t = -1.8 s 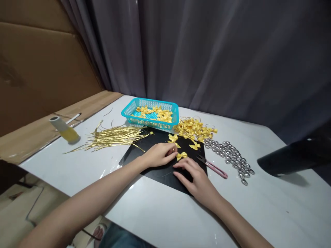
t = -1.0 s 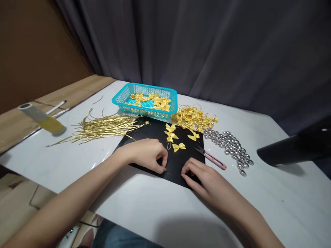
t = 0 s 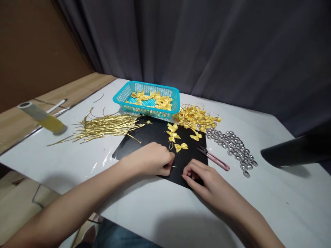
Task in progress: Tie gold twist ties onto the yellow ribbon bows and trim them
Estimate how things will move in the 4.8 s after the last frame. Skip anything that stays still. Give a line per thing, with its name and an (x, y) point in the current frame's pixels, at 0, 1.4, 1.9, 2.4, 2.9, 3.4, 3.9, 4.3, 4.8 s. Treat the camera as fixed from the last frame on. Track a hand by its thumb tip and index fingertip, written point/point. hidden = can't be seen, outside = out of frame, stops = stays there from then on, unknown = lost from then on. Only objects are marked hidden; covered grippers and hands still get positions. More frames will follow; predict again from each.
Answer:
short thin needle-like metal wire: (173, 167) (189, 162) (190, 163) (191, 165) (192, 167) (194, 163) (192, 163) stops
left hand: (167, 167)/(166, 168) (191, 164)/(188, 163) (191, 163)/(195, 161) (191, 159)/(191, 161) (192, 165)/(190, 168) (193, 166)/(190, 169) (192, 164)/(187, 167) (191, 162)/(186, 165) (191, 160)/(186, 163)

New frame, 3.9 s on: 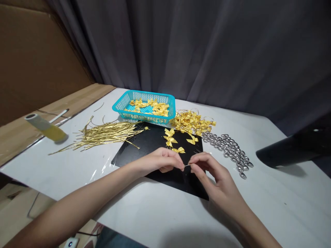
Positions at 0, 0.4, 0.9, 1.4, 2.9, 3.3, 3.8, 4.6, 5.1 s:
left hand: (186, 166)/(182, 170) (185, 164)/(181, 168) (185, 162)/(181, 166) (184, 160)/(177, 162) (189, 173)/(180, 168) (188, 173)/(179, 167) (189, 170)/(179, 163) stops
right hand: (194, 164)/(191, 168) (193, 163)/(190, 170) (193, 160)/(193, 174) (198, 157)/(196, 165) (196, 159)/(195, 169) (195, 159)/(194, 170) (195, 161)/(195, 171) stops

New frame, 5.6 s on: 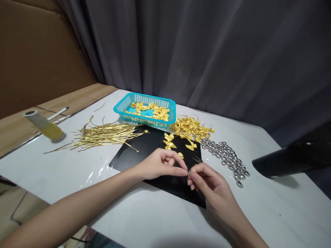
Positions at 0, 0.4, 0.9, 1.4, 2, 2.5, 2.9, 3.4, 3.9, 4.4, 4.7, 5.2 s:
short thin needle-like metal wire: (189, 173) (189, 172) (187, 170) (186, 168) stops
left hand: (189, 174)/(185, 171) (188, 172)/(182, 170) (187, 168)/(183, 166) (187, 162)/(184, 163) (187, 163)/(183, 165) (187, 163)/(184, 164) stops
right hand: (191, 170)/(190, 181) (190, 170)/(190, 178) (190, 171)/(188, 177) (188, 172)/(187, 178) (187, 171)/(185, 175) stops

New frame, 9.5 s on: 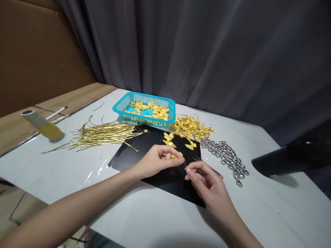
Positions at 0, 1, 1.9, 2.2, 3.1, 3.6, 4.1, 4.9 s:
left hand: (186, 160)/(182, 162) (186, 163)/(183, 164) (186, 161)/(182, 163) (188, 167)/(184, 168) (186, 161)/(182, 163) stops

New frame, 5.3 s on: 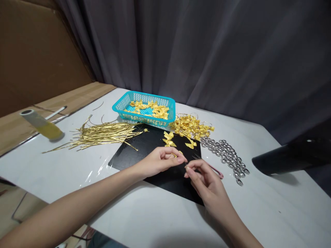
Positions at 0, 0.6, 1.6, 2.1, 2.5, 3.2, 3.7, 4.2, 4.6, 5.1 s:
short thin needle-like metal wire: (186, 166) (186, 166) (185, 167) (188, 164) (187, 168) (188, 175) stops
left hand: (186, 159)/(184, 163) (187, 159)/(185, 163) (187, 162)/(182, 164) (187, 165)/(182, 167) (188, 170)/(184, 172) (188, 178)/(186, 181) (188, 179)/(186, 181) (190, 182)/(187, 183) (190, 183)/(187, 184) (185, 182)/(185, 179)
right hand: (186, 167)/(186, 170) (187, 167)/(187, 170) (186, 167)/(185, 172) (192, 162)/(191, 166) (189, 164)/(189, 167) (187, 166)/(184, 163) (187, 166)/(186, 160) (187, 166)/(184, 162) stops

